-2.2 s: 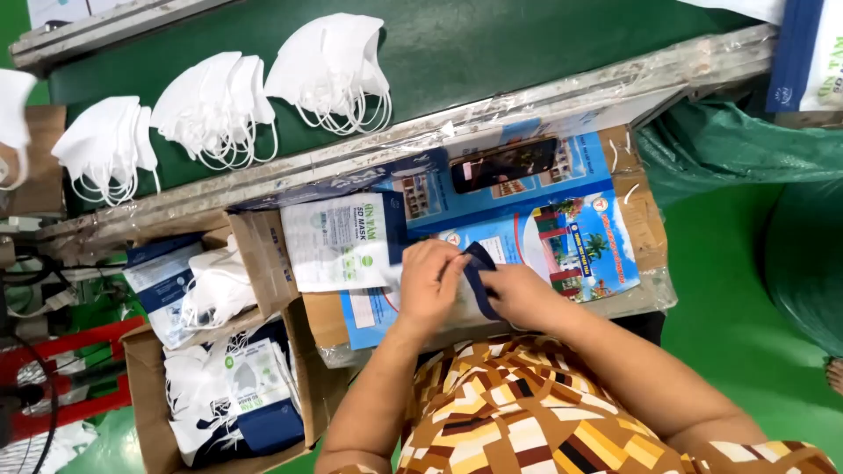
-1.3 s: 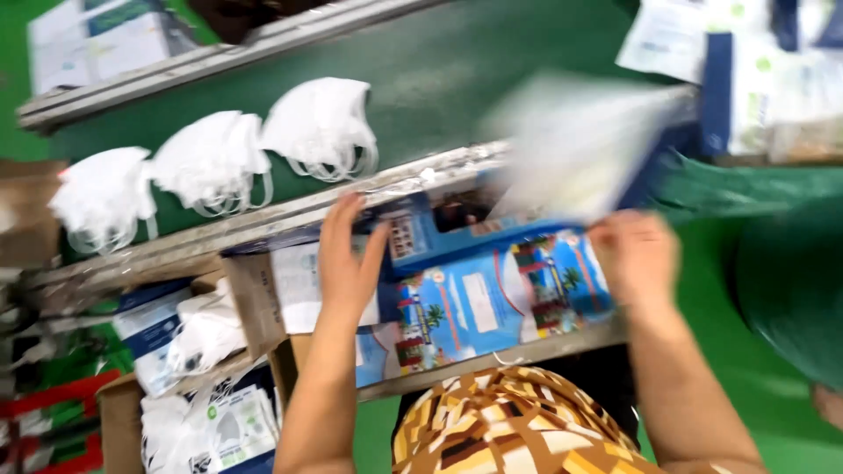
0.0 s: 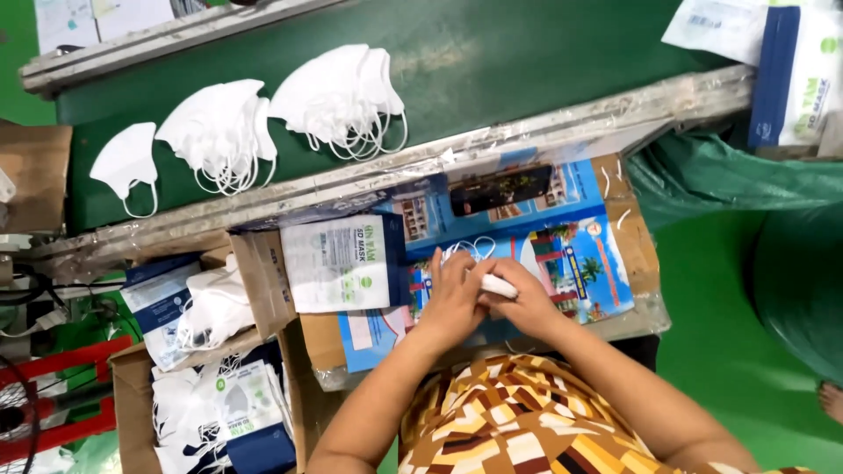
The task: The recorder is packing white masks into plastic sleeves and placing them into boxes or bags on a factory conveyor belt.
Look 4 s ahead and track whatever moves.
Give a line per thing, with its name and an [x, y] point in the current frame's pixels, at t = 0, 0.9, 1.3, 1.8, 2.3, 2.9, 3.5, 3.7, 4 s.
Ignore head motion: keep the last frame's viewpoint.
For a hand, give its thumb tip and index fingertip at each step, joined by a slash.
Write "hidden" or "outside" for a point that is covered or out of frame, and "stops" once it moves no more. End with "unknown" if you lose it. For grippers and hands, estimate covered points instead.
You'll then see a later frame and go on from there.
white and navy mask pouch: [345, 263] [341, 256] [346, 259] [411, 263] [456, 320] [477, 328] [482, 320] [477, 315] [469, 305]
stack of white masks: [490, 282] [536, 246] [499, 275] [497, 265] [486, 291] hidden hidden hidden hidden
left hand: [486, 299]/[489, 254] [397, 262]/[385, 239] [392, 248]/[383, 253] [461, 284]/[451, 288] [454, 277]/[453, 275] [463, 292]/[459, 288] [466, 293]/[466, 288] [461, 294]/[458, 286] [446, 289]/[445, 284]
right hand: [482, 301]/[484, 268] [539, 266]/[536, 236] [526, 289]/[503, 275] [489, 272]/[490, 255] [485, 317]/[476, 300] [489, 304]/[482, 281] [487, 302]/[478, 296] [486, 303]/[490, 299] [495, 303]/[500, 298]

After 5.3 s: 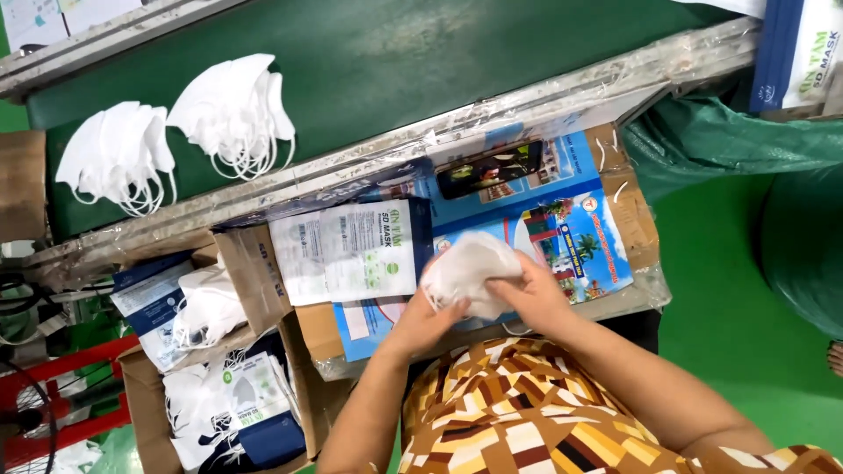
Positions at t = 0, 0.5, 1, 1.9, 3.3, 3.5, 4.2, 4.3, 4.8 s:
white and navy mask pouch: [366, 248] [366, 248] [366, 248] [365, 253] [413, 261] [415, 277] [457, 317] [461, 315] [479, 326]
stack of white masks: [470, 273] [492, 282] [510, 289] [502, 269] [471, 260] [474, 265] hidden hidden hidden
left hand: [460, 300]/[450, 261] [468, 288]/[477, 243] [444, 270]/[443, 237] [423, 240]/[416, 241] [460, 283]/[455, 278] [466, 286]/[460, 281] [436, 266]/[436, 265] [433, 259]/[428, 257] [468, 284]/[462, 279]
right hand: [490, 287]/[487, 261] [489, 291]/[479, 257] [517, 295]/[499, 271] [538, 285]/[504, 261] [476, 277]/[468, 258] [475, 286]/[467, 275] [472, 318]/[456, 296] [482, 294]/[478, 285] [484, 284]/[479, 278]

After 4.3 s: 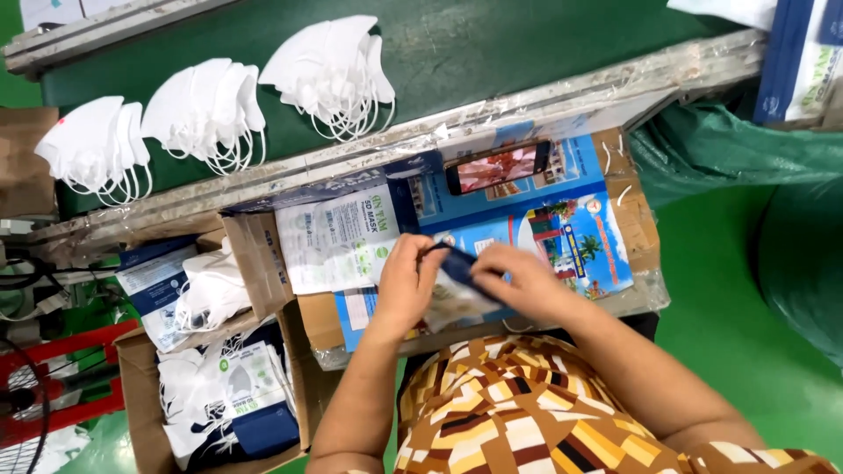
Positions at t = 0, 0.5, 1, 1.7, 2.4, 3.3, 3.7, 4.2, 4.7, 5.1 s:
white and navy mask pouch: [458, 287] [471, 296] [610, 133] hidden hidden hidden hidden hidden hidden hidden
white and navy mask pouch: [342, 238] [342, 238] [342, 238] [342, 238] [342, 238] [351, 238] [427, 230] [457, 299] [471, 300] [481, 294]
stack of white masks: [327, 68] [327, 68] [327, 68] [481, 219] [499, 262] [486, 248] [495, 242] [480, 258] hidden hidden
left hand: [432, 246]/[427, 245] [465, 271]/[460, 267] [424, 194]/[407, 163] [455, 254]/[461, 224] [493, 274]/[490, 224] [411, 229]/[402, 228] [456, 259]/[445, 260] [450, 247]/[444, 242] [460, 254]/[454, 251] [477, 271]/[476, 260]
right hand: [479, 282]/[476, 274] [482, 274]/[476, 268] [651, 183]/[641, 201] [527, 259]/[530, 191] [490, 281]/[484, 260] [514, 275]/[492, 255] [488, 250]/[494, 234] [486, 283]/[475, 262] [487, 290]/[478, 269] [489, 275]/[483, 263]

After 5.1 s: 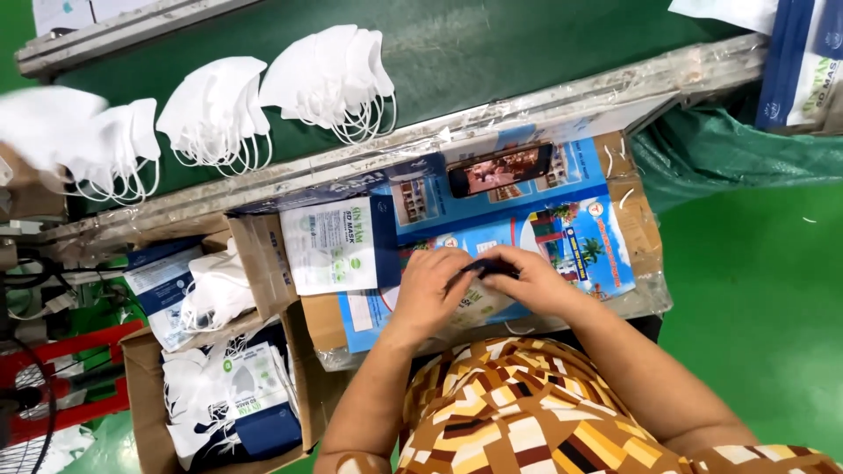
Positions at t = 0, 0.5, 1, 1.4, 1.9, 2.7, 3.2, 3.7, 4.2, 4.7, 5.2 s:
white and navy mask pouch: [477, 296] [468, 293] outside hidden hidden hidden hidden hidden hidden hidden hidden
white and navy mask pouch: [340, 245] [340, 245] [340, 245] [340, 245] [340, 245] [340, 245] [317, 246] [410, 241] [463, 295] [458, 288] [467, 297]
stack of white masks: [328, 75] [328, 75] [328, 75] [325, 46] [493, 239] [522, 306] [491, 243] [492, 249] hidden hidden hidden
left hand: [473, 275]/[472, 264] [450, 263]/[450, 256] [397, 209]/[380, 180] [352, 87]/[327, 48] [472, 265]/[465, 212] [387, 242]/[373, 216] [374, 241]/[369, 232] [447, 268]/[441, 266] [467, 269]/[463, 264] [451, 254]/[447, 250] [463, 270]/[462, 262]
right hand: [485, 279]/[479, 268] [492, 275]/[498, 269] [632, 163]/[622, 151] [503, 265]/[502, 257] [510, 244]/[504, 219] [565, 298]/[538, 284] [518, 255]/[499, 237] [487, 255]/[492, 238] [488, 306]/[486, 299] [478, 287]/[474, 281] [489, 274]/[488, 270]

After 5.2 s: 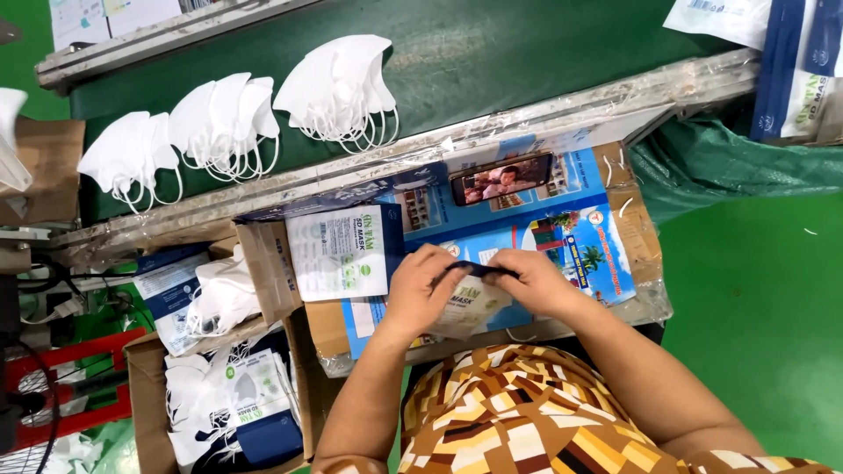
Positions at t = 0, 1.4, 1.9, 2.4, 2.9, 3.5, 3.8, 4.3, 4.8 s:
white and navy mask pouch: [470, 300] outside outside outside outside hidden hidden hidden hidden
white and navy mask pouch: [344, 253] [344, 253] [344, 253] [344, 253] [344, 253] [344, 253] [344, 253] [339, 249] [417, 243]
stack of white masks: [335, 84] [335, 84] [326, 62] [379, 71] [470, 247] [479, 270] [518, 310] [481, 245] [481, 254]
left hand: [465, 275]/[464, 267] [376, 97]/[343, 69] [394, 93]/[323, 47] [367, 97]/[360, 70] [438, 270]/[398, 202] [476, 284]/[470, 229] [394, 250]/[379, 224] [387, 238]/[379, 239] [436, 265]/[430, 267]
right hand: [490, 280]/[490, 276] [767, 77]/outside [764, 99]/[787, 51] [644, 228]/[647, 200] [492, 255]/[496, 223] [472, 284]/[468, 261] [507, 287]/[497, 281] [506, 262]/[486, 241] [471, 248]/[478, 238]

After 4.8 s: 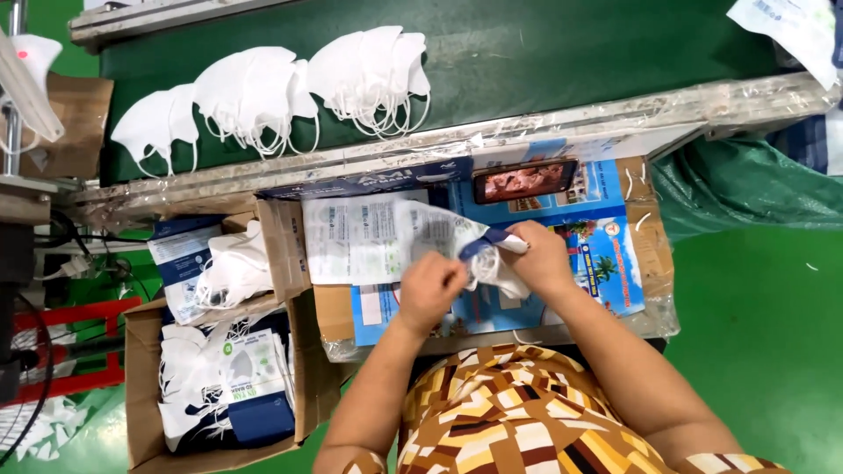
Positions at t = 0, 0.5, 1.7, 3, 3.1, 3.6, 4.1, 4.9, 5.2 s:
white and navy mask pouch: [441, 237] [421, 247] [463, 314] [521, 286] [522, 286] hidden hidden hidden hidden
stack of white masks: [369, 72] [369, 72] [369, 72] [369, 72] [369, 72] [370, 29] [504, 233] [513, 258] [700, 362]
left hand: [460, 261]/[453, 263] [477, 263]/[466, 268] [485, 275]/[479, 269] [508, 273]/[506, 261] [504, 272]/[501, 260] [381, 61]/[369, 32] [469, 253]/[446, 181] [488, 286]/[508, 244] [436, 251]/[434, 224]
right hand: [494, 249]/[502, 240] [497, 257]/[494, 248] [497, 275]/[494, 269] [525, 272]/[527, 268] [528, 278]/[527, 277] [652, 215]/[638, 206] [519, 243]/[523, 218] [511, 280]/[506, 258] [576, 288]/[554, 275]

